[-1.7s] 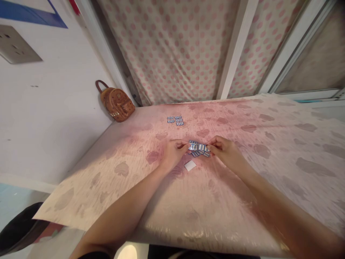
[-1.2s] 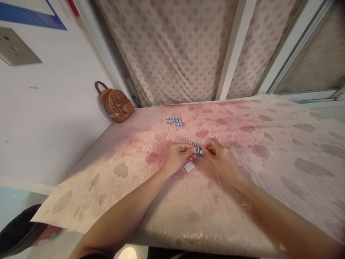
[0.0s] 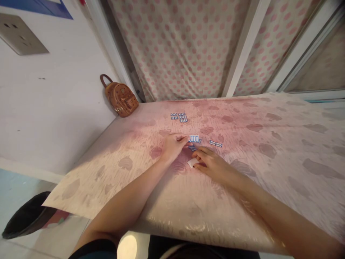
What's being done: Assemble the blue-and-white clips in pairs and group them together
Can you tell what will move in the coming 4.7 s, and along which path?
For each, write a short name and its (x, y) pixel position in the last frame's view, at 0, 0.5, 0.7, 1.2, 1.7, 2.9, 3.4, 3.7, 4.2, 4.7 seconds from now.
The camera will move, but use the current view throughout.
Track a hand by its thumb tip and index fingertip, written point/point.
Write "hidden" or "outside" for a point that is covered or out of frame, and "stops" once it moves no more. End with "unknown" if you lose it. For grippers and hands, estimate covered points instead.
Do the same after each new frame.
white-backed striped card: (192, 163) (195, 164) (196, 154) (207, 142) (206, 141) (204, 142) (205, 142) (205, 143) (204, 143) (202, 141)
left hand: (190, 137)/(191, 139) (190, 137)/(191, 139) (190, 137)/(191, 139) (192, 139)/(194, 140) (195, 139)/(196, 141) (203, 141)/(203, 140) (204, 142)/(204, 140) (204, 142)/(204, 142) (203, 142)/(202, 143) (197, 139)/(198, 140)
right hand: (197, 163)/(194, 162) (198, 163)/(198, 162) (201, 156)/(196, 154) (210, 141)/(205, 139) (211, 140)/(212, 140) (209, 142)/(210, 144) (209, 141)/(212, 145) (208, 142)/(211, 144) (208, 143)/(207, 144) (207, 144)/(203, 139)

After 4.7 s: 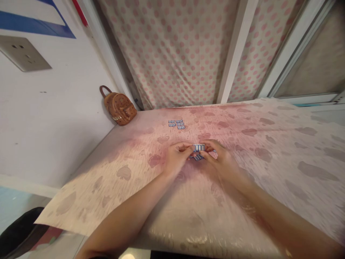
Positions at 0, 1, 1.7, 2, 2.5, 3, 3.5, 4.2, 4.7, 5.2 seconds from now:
white-backed striped card: (199, 147) (184, 139) (188, 143) (195, 147) hidden hidden hidden hidden hidden hidden
blue-and-white striped card: hidden hidden (201, 141) (200, 149) (197, 149) (197, 148) (184, 138) (184, 139) (189, 144) hidden
blue-and-white striped card: hidden (187, 150) (187, 150) hidden hidden hidden (190, 151) (190, 151) (196, 142) (195, 147)
left hand: (195, 146)/(195, 147) (181, 139)/(182, 140) (185, 142)/(186, 143) (192, 146)/(193, 146) (196, 148)/(196, 148) (194, 146)/(194, 147) (182, 137)/(181, 138) (182, 138)/(182, 139) (188, 143)/(189, 144) (192, 146)/(192, 147)
right hand: (204, 151)/(201, 146) (198, 147)/(200, 146) (205, 143)/(201, 144) (203, 149)/(208, 154) (204, 149)/(208, 154) (200, 150)/(198, 149) (190, 153)/(190, 151) (192, 154)/(192, 152) (203, 145)/(199, 148) (204, 148)/(209, 152)

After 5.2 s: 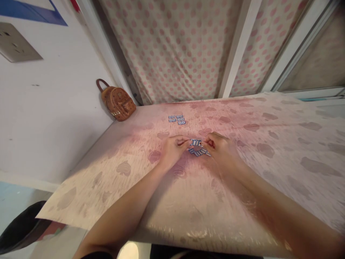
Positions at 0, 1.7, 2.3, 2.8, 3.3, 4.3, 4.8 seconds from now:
blue-and-white striped card: (196, 142) (173, 122) stops
blue-and-white striped card: (192, 151) (192, 151) (192, 151) (192, 151) (190, 149) (184, 142) (185, 143)
left hand: (193, 141)/(193, 142) (171, 123)/(168, 123) (174, 122)/(170, 123) (174, 129)/(173, 129) (192, 151)/(188, 148) (184, 143)/(184, 144) (188, 143)/(186, 143)
right hand: (205, 143)/(210, 148) (210, 137)/(214, 147) (213, 140)/(213, 150) (218, 137)/(218, 143) (207, 154)/(210, 154) (218, 149)/(213, 153) (202, 154)/(195, 154)

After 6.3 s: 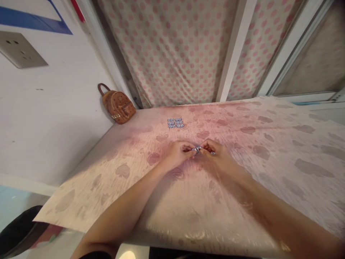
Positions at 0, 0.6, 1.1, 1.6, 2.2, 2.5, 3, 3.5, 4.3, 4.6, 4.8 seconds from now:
blue-and-white striped card: (198, 148) (200, 145) (200, 145) (198, 145) (199, 146) (198, 145) (190, 139) (193, 143) hidden hidden hidden
blue-and-white striped card: hidden hidden hidden hidden hidden hidden (211, 147) (205, 139) (199, 146) (199, 146) (195, 143)
left hand: (200, 151)/(198, 153) (198, 144)/(196, 146) (198, 145)/(199, 147) (196, 143)/(197, 144) (198, 145)/(200, 147) (193, 143)/(195, 145) (186, 139)/(187, 141) (189, 142)/(191, 143) (196, 146)/(198, 147) (195, 145)/(196, 147) (190, 143)/(191, 144)
right hand: (200, 149)/(201, 150) (202, 147)/(204, 147) (202, 148)/(203, 146) (201, 148)/(199, 140) (203, 146)/(203, 148) (210, 141)/(209, 145) (217, 149)/(218, 149) (210, 143)/(213, 149) (204, 147)/(211, 155) (207, 146)/(211, 152) (214, 149)/(218, 151)

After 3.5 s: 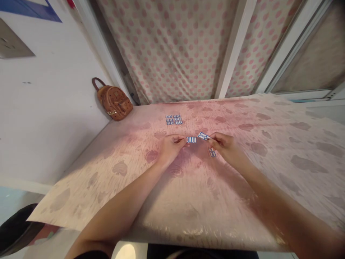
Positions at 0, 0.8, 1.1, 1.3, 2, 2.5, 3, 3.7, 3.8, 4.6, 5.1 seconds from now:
blue-and-white striped card: (204, 136) (198, 143) (198, 143) (193, 140) (193, 140) hidden hidden hidden hidden hidden hidden
blue-and-white striped card: (212, 153) (212, 153) (212, 153) (212, 153) (209, 145) (198, 144) (199, 145) (199, 141) stops
left hand: (188, 139)/(189, 140) (194, 143)/(196, 144) (193, 142)/(194, 144) (188, 140)/(190, 141) (187, 139)/(189, 140) (193, 143)/(195, 145) (197, 145)/(198, 147) (194, 141)/(194, 142) (194, 141)/(194, 142) (195, 140)/(194, 142) (197, 142)/(196, 144)
right hand: (209, 140)/(211, 146) (203, 144)/(209, 151) (206, 143)/(209, 149) (213, 146)/(216, 148) (210, 145)/(211, 145) (204, 147)/(206, 151) (203, 147)/(207, 152) (206, 143)/(208, 149) (205, 143)/(208, 148) (202, 145)/(206, 149) (202, 145)/(207, 150)

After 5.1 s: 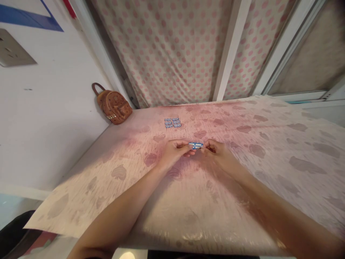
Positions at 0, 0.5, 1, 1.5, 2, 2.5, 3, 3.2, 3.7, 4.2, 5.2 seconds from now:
blue-and-white striped card: (196, 145) (196, 145) (197, 147) (199, 147) (197, 146) (197, 144) (198, 145) (200, 147) (201, 149) (198, 146) (178, 125)
left hand: (195, 145)/(194, 147) (195, 145)/(195, 147) (195, 146)/(196, 148) (195, 146)/(197, 147) (194, 144)/(194, 146) (194, 143)/(194, 145) (195, 144)/(196, 146) (197, 146)/(197, 147) (199, 147)/(199, 150) (196, 144)/(196, 147) (177, 119)/(175, 117)
right hand: (200, 148)/(205, 152) (201, 147)/(205, 151) (199, 151)/(192, 146) (199, 151)/(192, 145) (201, 150)/(197, 144) (202, 148)/(201, 145) (200, 150)/(197, 140) (198, 151)/(194, 146) (199, 150)/(194, 148) (200, 149)/(199, 148) (218, 145)/(215, 144)

